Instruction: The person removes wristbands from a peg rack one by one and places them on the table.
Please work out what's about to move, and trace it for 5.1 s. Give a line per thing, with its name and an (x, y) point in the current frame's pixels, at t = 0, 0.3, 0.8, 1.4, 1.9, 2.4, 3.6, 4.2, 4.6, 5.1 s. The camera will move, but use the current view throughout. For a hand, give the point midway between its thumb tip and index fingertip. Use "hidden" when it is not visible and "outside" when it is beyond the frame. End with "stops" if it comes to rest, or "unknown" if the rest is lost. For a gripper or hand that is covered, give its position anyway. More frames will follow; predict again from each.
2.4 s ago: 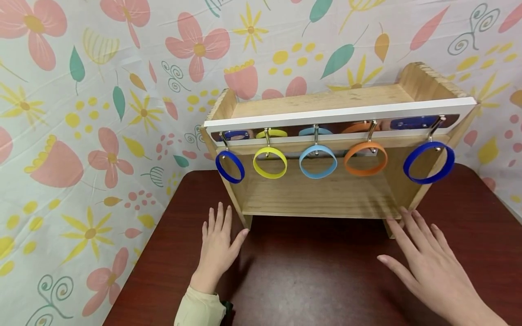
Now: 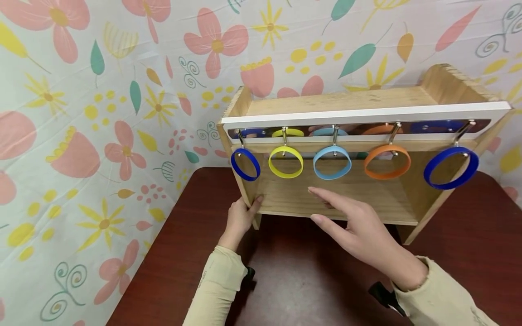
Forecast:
dark blue wristband: (245, 165) (245, 165) (245, 165) (245, 165) (245, 165) (243, 164) (264, 194) (274, 209) (276, 218) (277, 227)
right hand: (320, 203) (308, 200) (285, 194) (268, 180) (261, 178) (263, 174) (286, 202) (295, 215) (297, 223) (297, 232)

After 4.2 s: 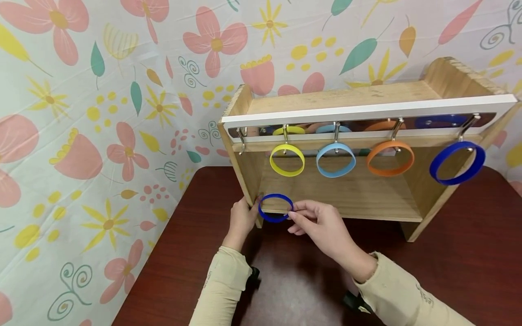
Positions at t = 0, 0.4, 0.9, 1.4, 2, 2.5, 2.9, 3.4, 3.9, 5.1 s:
dark blue wristband: (276, 207) (278, 217) (279, 226) (277, 238) (278, 251) stops
right hand: (297, 213) (299, 221) (300, 230) (296, 241) (296, 252) (298, 252) (300, 251) (303, 241) (304, 232) (312, 190)

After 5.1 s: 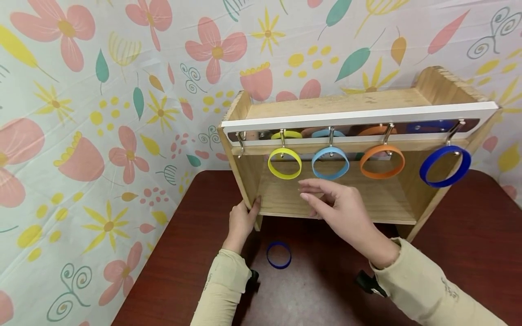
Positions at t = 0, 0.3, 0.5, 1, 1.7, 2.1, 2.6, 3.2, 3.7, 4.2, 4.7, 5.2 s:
yellow wristband: (285, 164) (285, 164) (285, 164) (285, 164) (284, 165) (285, 164) (283, 171) (288, 186) (293, 197) (298, 204) (302, 213) (305, 219)
right hand: (309, 192) (309, 184) (309, 181) (307, 176) (304, 177) (307, 176) (310, 179) (314, 193) (318, 203) (323, 210) (327, 218) (329, 225)

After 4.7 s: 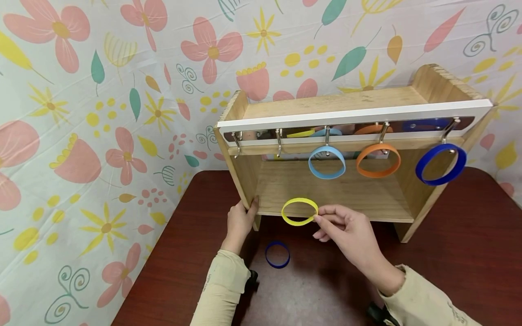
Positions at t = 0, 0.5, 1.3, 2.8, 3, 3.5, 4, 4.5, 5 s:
yellow wristband: (300, 212) (303, 218) (306, 227) (304, 251) (304, 252) (303, 257) stops
right hand: (324, 218) (326, 224) (328, 232) (325, 254) (324, 256) (322, 261) (324, 264) (330, 256) (334, 236)

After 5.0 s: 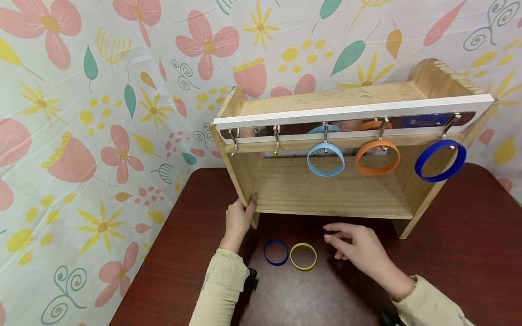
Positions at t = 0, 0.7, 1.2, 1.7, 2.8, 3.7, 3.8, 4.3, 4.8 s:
light blue wristband: (325, 159) (325, 159) (325, 159) (325, 159) (325, 163) (328, 164) (329, 165) (332, 169) (335, 180)
right hand: (332, 233) (339, 214) (346, 197) (349, 184) (343, 180) (351, 180) (351, 180) (355, 184) (359, 192)

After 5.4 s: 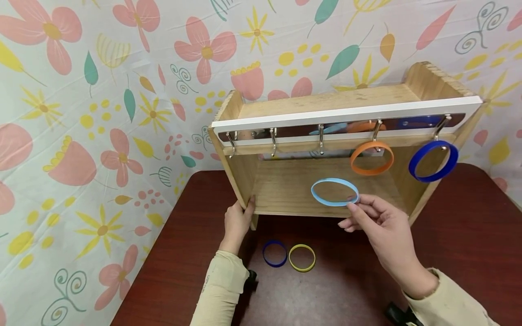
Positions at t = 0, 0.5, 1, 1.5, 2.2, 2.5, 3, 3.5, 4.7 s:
light blue wristband: (335, 192) (336, 203) (337, 213) (337, 224) (336, 239) (334, 246) (330, 259) stops
right hand: (358, 205) (358, 214) (360, 223) (359, 232) (357, 244) (355, 251) (349, 262) (349, 263) (367, 236)

